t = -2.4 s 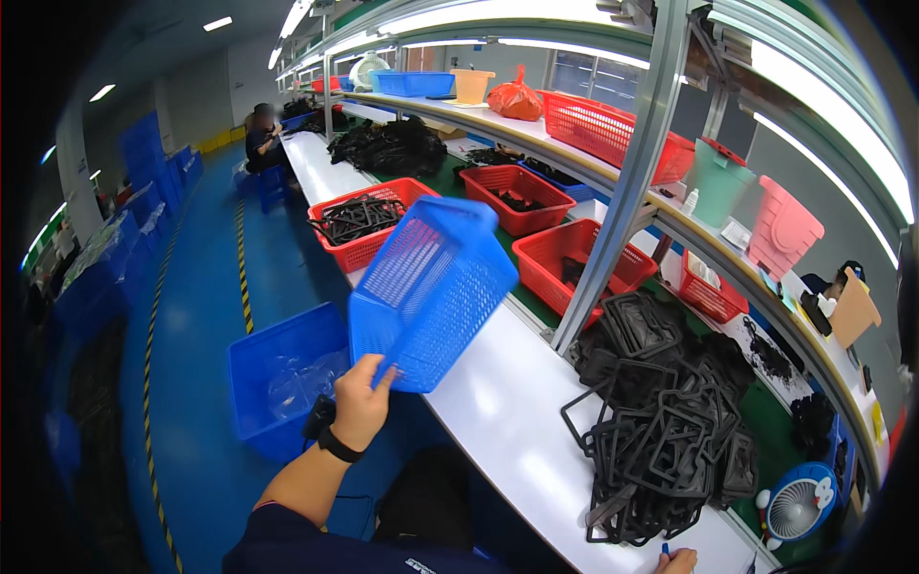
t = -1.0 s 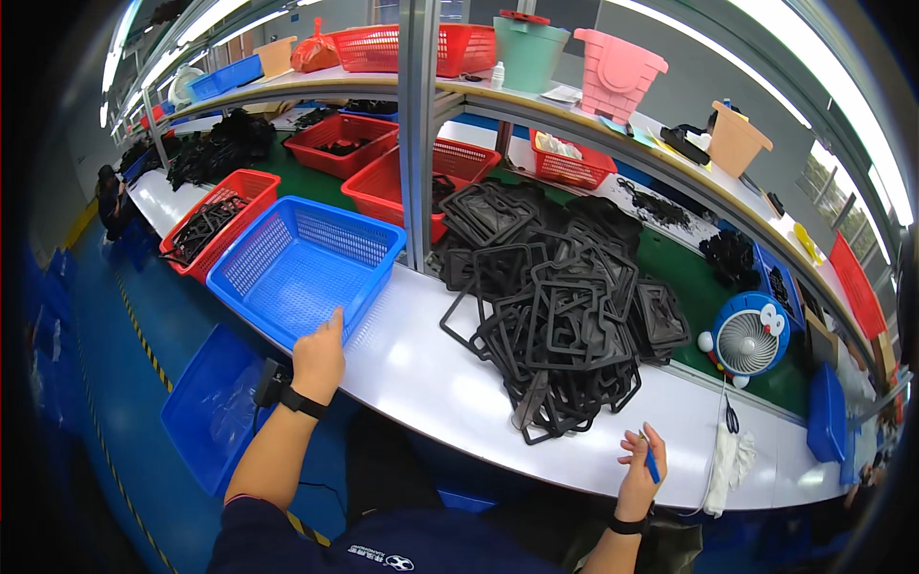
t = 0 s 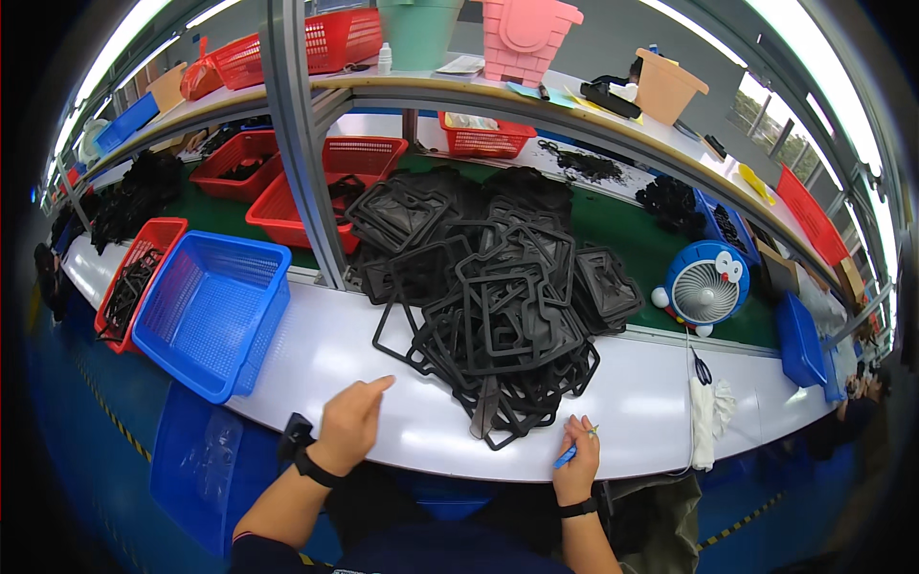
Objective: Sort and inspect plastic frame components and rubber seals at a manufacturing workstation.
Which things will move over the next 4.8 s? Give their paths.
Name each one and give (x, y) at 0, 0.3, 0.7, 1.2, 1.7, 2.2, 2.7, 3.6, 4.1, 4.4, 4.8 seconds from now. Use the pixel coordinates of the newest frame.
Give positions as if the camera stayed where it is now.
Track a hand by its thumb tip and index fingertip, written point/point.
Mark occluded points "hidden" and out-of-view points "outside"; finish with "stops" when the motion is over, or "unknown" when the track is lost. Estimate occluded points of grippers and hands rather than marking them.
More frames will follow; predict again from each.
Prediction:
blue-handled trimming tool: (572, 451) (567, 458) (583, 467) (576, 464) (472, 489) (489, 474) (455, 475) (421, 474) (401, 473) (424, 470) (388, 509)
black notched rubber seal: (503, 317) (505, 318) (483, 356) (431, 443) (419, 445) (416, 447) (367, 480) (355, 413) (345, 413) stops
black notched rubber seal: (406, 333) (406, 333) (406, 333) (406, 333) (406, 333) (406, 333) (406, 333) (405, 315) (344, 425) (368, 434) (378, 439)
left hand: (379, 398)/(389, 388) (471, 385)/(476, 366) (430, 382)/(431, 372) (391, 473)/(399, 462) (380, 466)/(385, 474) (379, 472)/(379, 464) (336, 446)/(330, 444) (362, 432)/(351, 398) (302, 418)/(334, 415) (331, 447)/(345, 437) (349, 464)/(355, 450)
right hand: (568, 435)/(569, 430) (565, 441)/(569, 435) (587, 448)/(587, 442) (566, 449)/(570, 410) (459, 467)/(451, 449) (463, 470)/(476, 465) (446, 480)/(429, 478) (382, 346)/(381, 342) (401, 479)/(389, 470) (408, 471)/(393, 441) (370, 495)/(366, 485)

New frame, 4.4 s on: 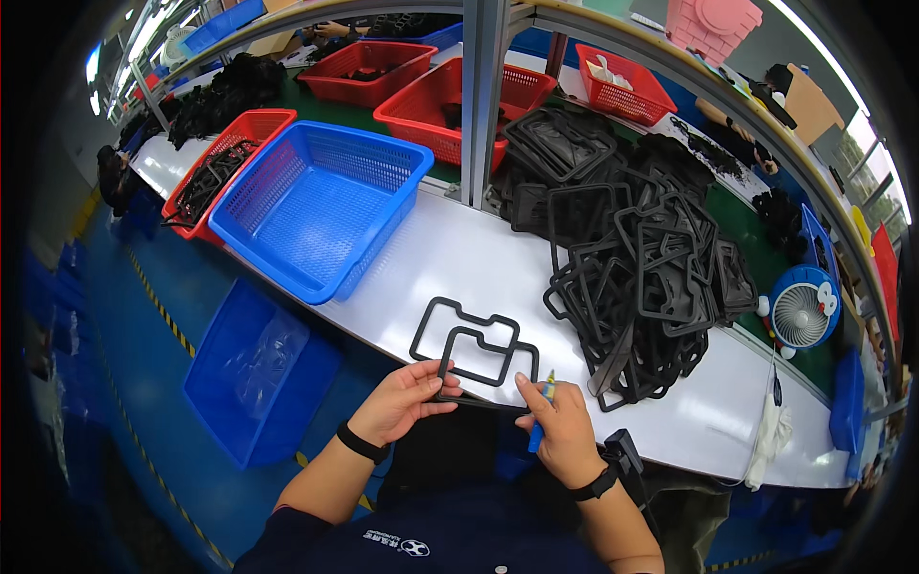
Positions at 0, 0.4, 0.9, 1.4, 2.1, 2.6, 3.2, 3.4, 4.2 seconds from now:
blue-handled trimming tool: (541, 419) (489, 456) (487, 454) (707, 405) (561, 425) (554, 469) (537, 355) (569, 385) (638, 428)
black notched rubber seal: (488, 369) (500, 376) (504, 373) (488, 387) (502, 411) (488, 421) (470, 338) stops
thin black rubber strand: hidden hidden hidden (620, 367) (730, 391) stops
left hand: (436, 375)/(452, 367) (452, 397)/(461, 383) (461, 398)/(468, 384) (435, 401)/(440, 391) (446, 414)/(450, 406) (440, 394)/(433, 398) (424, 343)/(420, 315) (436, 372)/(437, 355) (520, 402)/(543, 385)
right hand: (521, 418)/(520, 381) (471, 436)/(475, 425) (474, 433)/(475, 420) (707, 383)/(709, 379) (539, 414)/(556, 395) (539, 444)/(539, 451) (515, 350)/(539, 326) (554, 359)/(556, 342) (635, 417)/(618, 395)

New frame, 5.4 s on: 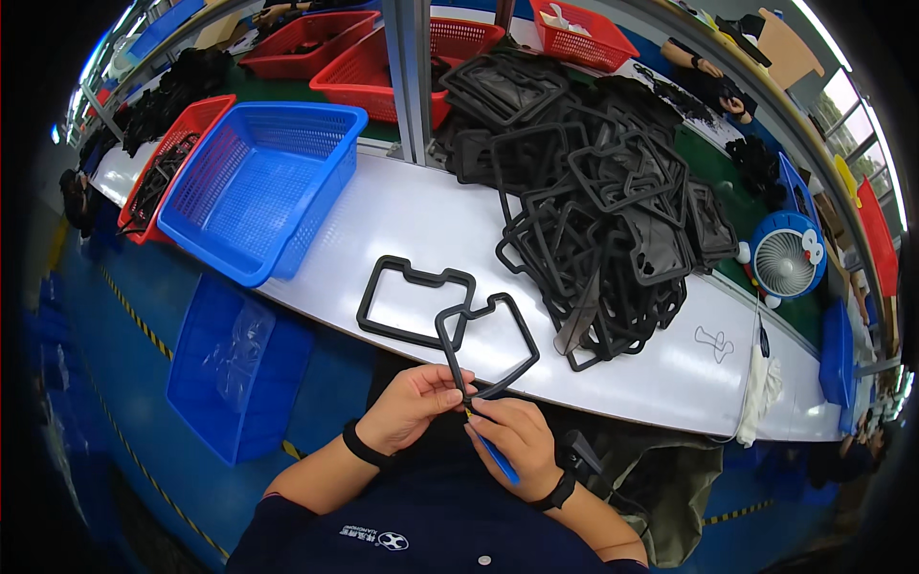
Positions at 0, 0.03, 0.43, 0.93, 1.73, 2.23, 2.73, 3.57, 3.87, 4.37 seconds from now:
blue-handled trimming tool: (492, 452) (492, 453) (493, 452) (740, 340) (574, 407) (528, 386) (531, 318) (735, 393) (582, 419) (598, 390)
black notched rubber seal: (487, 346) (487, 345) (492, 351) (506, 380) (467, 402) (432, 377) (419, 299) stops
black notched rubber seal: (658, 241) (658, 241) (658, 241) (658, 241) (658, 241) (658, 241) (658, 241) (704, 297) (519, 383) (523, 397)
translucent gray rubber membrane: (658, 241) (658, 241) (658, 241) (658, 241) (658, 241) (658, 241) (658, 241) (708, 294) (519, 381) (523, 402)
thin black rubber strand: hidden hidden hidden (658, 333) (744, 330) stops
left hand: (457, 396)/(469, 379) (457, 396)/(469, 377) (459, 400)/(472, 379) (440, 400)/(447, 390) (412, 370)/(412, 373) (379, 338)/(373, 322) (382, 320)/(379, 298) (480, 391)/(499, 369) (469, 366)/(486, 355) (493, 421)/(498, 400)
right hand: (477, 429)/(480, 418) (476, 429)/(479, 418) (478, 428)/(478, 416) (736, 327)/(739, 327) (524, 404)/(545, 394) (489, 377)/(506, 360) (504, 310)/(525, 289) (712, 361)/(728, 355) (579, 430)/(564, 422) (571, 376)/(584, 366)

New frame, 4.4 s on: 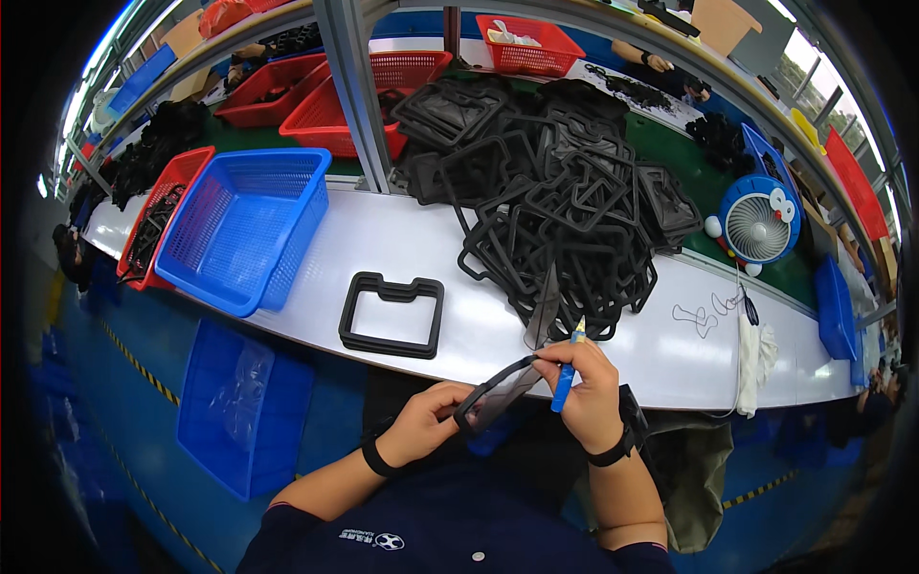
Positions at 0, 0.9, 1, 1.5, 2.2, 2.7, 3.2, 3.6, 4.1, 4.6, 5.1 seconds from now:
blue-handled trimming tool: (566, 376) (496, 432) (495, 432) (598, 385) (671, 353) (593, 390) (593, 401) (468, 324) (569, 302) (575, 241) (559, 387)
black notched rubber seal: (498, 393) (500, 366) (500, 365) (499, 379) (481, 399) (533, 360) (529, 372) (398, 308) (388, 312) stops
black notched rubber seal: (586, 189) (586, 189) (586, 189) (586, 189) (586, 189) (586, 189) (586, 189) (586, 189) (586, 189) (568, 189) (486, 320)
translucent gray rubber membrane: (498, 397) (501, 367) (501, 366) (549, 355) (678, 295) stops
left hand: (474, 420)/(478, 400) (457, 398)/(468, 381) (456, 398)/(468, 381) (449, 406)/(459, 396) (441, 423)/(450, 407) (475, 394)/(479, 369) (475, 395)/(479, 369) (355, 327)/(346, 305) (375, 351)/(371, 341) (370, 342)/(365, 324) (426, 384)/(439, 359)
right hand: (538, 366)/(548, 355) (474, 421)/(479, 412) (474, 421)/(479, 412) (592, 346)/(593, 338) (663, 324)/(652, 324) (573, 379)/(588, 355) (569, 387)/(585, 359) (445, 321)/(460, 284) (558, 281)/(564, 274) (573, 230)/(577, 208) (558, 380)/(538, 368)

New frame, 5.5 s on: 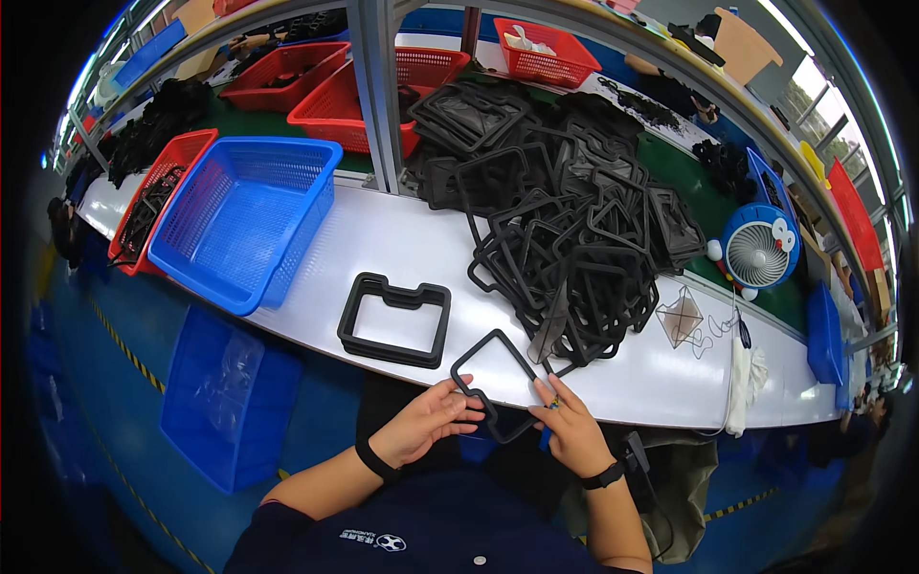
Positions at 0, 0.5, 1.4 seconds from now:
blue-handled trimming tool: (549, 428) (596, 452) (566, 449)
black notched rubber seal: (501, 385) (573, 398) (474, 433)
left hand: (460, 401)/(472, 380) (467, 432)/(499, 411) (428, 412)/(441, 410)
right hand: (550, 421)/(542, 413) (585, 430)/(599, 408) (530, 439)/(532, 437)

